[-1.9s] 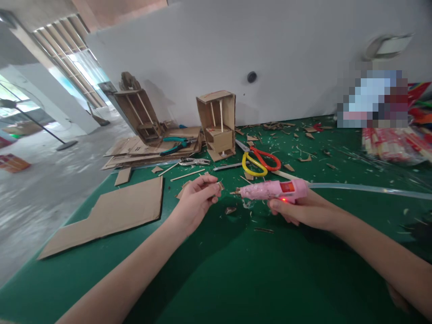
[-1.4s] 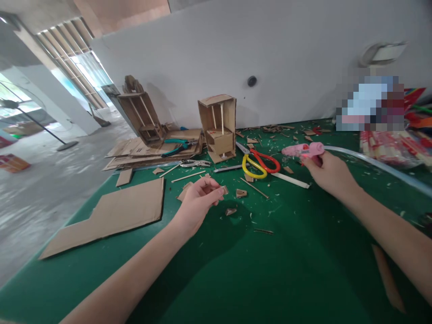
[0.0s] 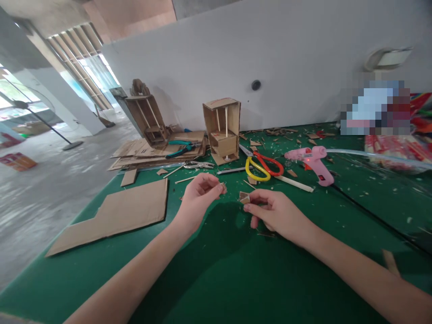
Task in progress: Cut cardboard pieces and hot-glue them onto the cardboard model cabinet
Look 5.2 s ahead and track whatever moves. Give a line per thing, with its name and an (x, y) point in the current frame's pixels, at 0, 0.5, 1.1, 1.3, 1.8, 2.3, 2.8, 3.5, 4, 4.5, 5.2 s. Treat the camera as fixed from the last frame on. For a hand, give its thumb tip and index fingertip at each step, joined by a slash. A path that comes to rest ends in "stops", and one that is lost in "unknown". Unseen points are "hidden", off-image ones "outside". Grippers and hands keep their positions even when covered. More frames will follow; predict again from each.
tiny flat cardboard piece: (223, 188) (237, 200) (241, 200) stops
left hand: (224, 185)/(218, 183) (239, 197)/(232, 194) (242, 201)/(233, 196) (240, 199)/(230, 194) (241, 203)/(232, 196) (241, 204)/(233, 198) (243, 206)/(236, 201) (244, 207)/(242, 202) (242, 207)/(240, 205) (238, 205)/(239, 211) (237, 204)/(239, 206)
right hand: (243, 206)/(243, 207) (242, 205)/(236, 200) (251, 196)/(246, 192) (250, 197)/(246, 193) (244, 202)/(239, 198) (242, 203)/(239, 200) (243, 201)/(236, 196) (243, 201)/(239, 201) stops

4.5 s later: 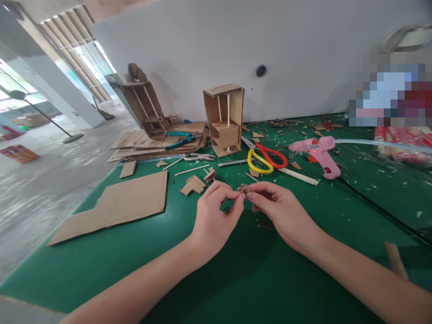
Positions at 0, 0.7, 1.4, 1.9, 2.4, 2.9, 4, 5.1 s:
pink hot glue gun: (321, 150) (321, 150) (321, 150) (321, 150) (321, 150) (320, 141) (286, 192) (286, 194)
tiny flat cardboard piece: (243, 190) (243, 190) (243, 200) (241, 201) (244, 208) stops
small cardboard wedge assembly: (244, 189) (244, 190) (244, 200) (241, 201) (244, 208) stops
left hand: (240, 196)/(241, 202) (238, 195)/(241, 197) (243, 209)/(249, 183) (240, 207)/(249, 187) (239, 210)/(248, 209) (243, 211)/(247, 213) stops
right hand: (246, 192)/(244, 191) (244, 193)/(241, 192) (245, 197)/(245, 204) (265, 207)/(292, 219) (315, 162)/(349, 177) (310, 148)/(316, 157) (280, 203)/(290, 217) (282, 202)/(297, 219)

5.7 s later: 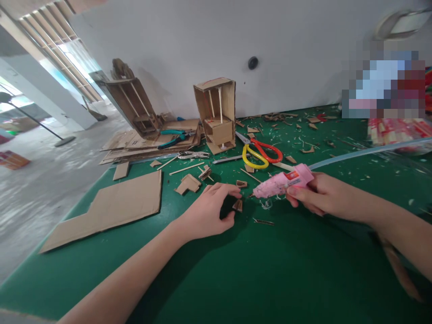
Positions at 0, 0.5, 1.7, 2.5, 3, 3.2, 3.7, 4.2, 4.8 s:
pink hot glue gun: (286, 183) (284, 186) (274, 194) (274, 194) (274, 193) (274, 192) (278, 187) (283, 179) (294, 173)
tiny flat cardboard piece: (238, 205) (235, 205) (236, 201) (235, 201) (236, 201) (236, 201) (236, 201) (236, 202) (227, 187)
small cardboard wedge assembly: (238, 205) (235, 205) (236, 201) (235, 201) (236, 201) (236, 201) (236, 201) (236, 202) (226, 187)
left hand: (228, 213)/(240, 195) (231, 209)/(234, 196) (230, 206)/(238, 201) (230, 206)/(236, 199) (230, 206)/(236, 199) (231, 206)/(237, 198) (232, 206)/(234, 198) (233, 210)/(236, 190) (231, 195)/(230, 184)
right hand: (283, 190)/(295, 206) (281, 195)/(292, 212) (272, 206)/(296, 217) (273, 207)/(295, 217) (272, 205)/(301, 218) (273, 204)/(300, 216) (275, 199)/(288, 212) (278, 188)/(288, 201) (290, 180)/(289, 198)

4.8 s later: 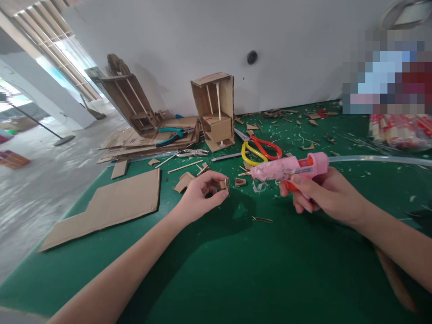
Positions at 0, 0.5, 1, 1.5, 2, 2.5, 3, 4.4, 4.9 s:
pink hot glue gun: (293, 169) (283, 179) (283, 180) (283, 182) (283, 182) (286, 181) (285, 180) stops
right hand: (289, 177)/(288, 195) (277, 189)/(283, 204) (277, 191)/(289, 205) (277, 193)/(296, 209) (278, 192)/(289, 206) (281, 192)/(296, 208) (280, 190)/(299, 209) stops

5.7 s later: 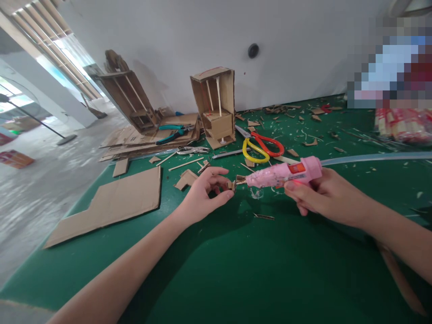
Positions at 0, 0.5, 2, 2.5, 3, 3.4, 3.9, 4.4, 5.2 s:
pink hot glue gun: (287, 174) (299, 159) (287, 165) (286, 167) (284, 169) (270, 185) (263, 185) stops
left hand: (233, 192)/(228, 175) (230, 192)/(228, 179) (225, 195)/(227, 170) (215, 191)/(232, 173) (224, 196)/(231, 167) (222, 193)/(225, 166) stops
right hand: (282, 183)/(306, 206) (291, 163)/(289, 182) (282, 171)/(282, 186) (281, 172)/(281, 187) (279, 175)/(279, 189) (266, 197)/(270, 207) (259, 194)/(258, 194) (257, 196)/(255, 195) (255, 198)/(254, 192)

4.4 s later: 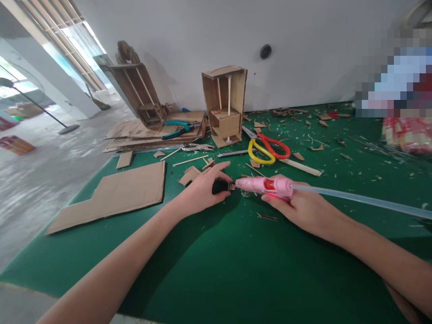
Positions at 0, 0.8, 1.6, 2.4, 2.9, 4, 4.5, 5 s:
pink hot glue gun: (268, 186) (266, 188) (268, 188) (267, 191) (291, 166) (340, 132) (335, 133) (343, 135)
tiny flat cardboard piece: (232, 186) (231, 188) (231, 188) (232, 186) (233, 186) (214, 157) (218, 157) (218, 157)
small cardboard wedge assembly: (232, 186) (231, 188) (231, 188) (232, 186) (233, 186) (214, 157) (218, 157) (218, 157)
left hand: (228, 193)/(231, 163) (227, 194)/(231, 165) (224, 193)/(231, 165) (224, 192)/(231, 166) (228, 194)/(233, 166) (213, 155)/(205, 147) (217, 155)/(213, 155) (218, 157)/(211, 149)
right hand: (264, 196)/(261, 195) (262, 198)/(260, 193) (265, 196)/(269, 200) (265, 201)/(259, 201) (283, 169)/(278, 187) (327, 135)/(330, 146) (315, 155)/(352, 152) unknown

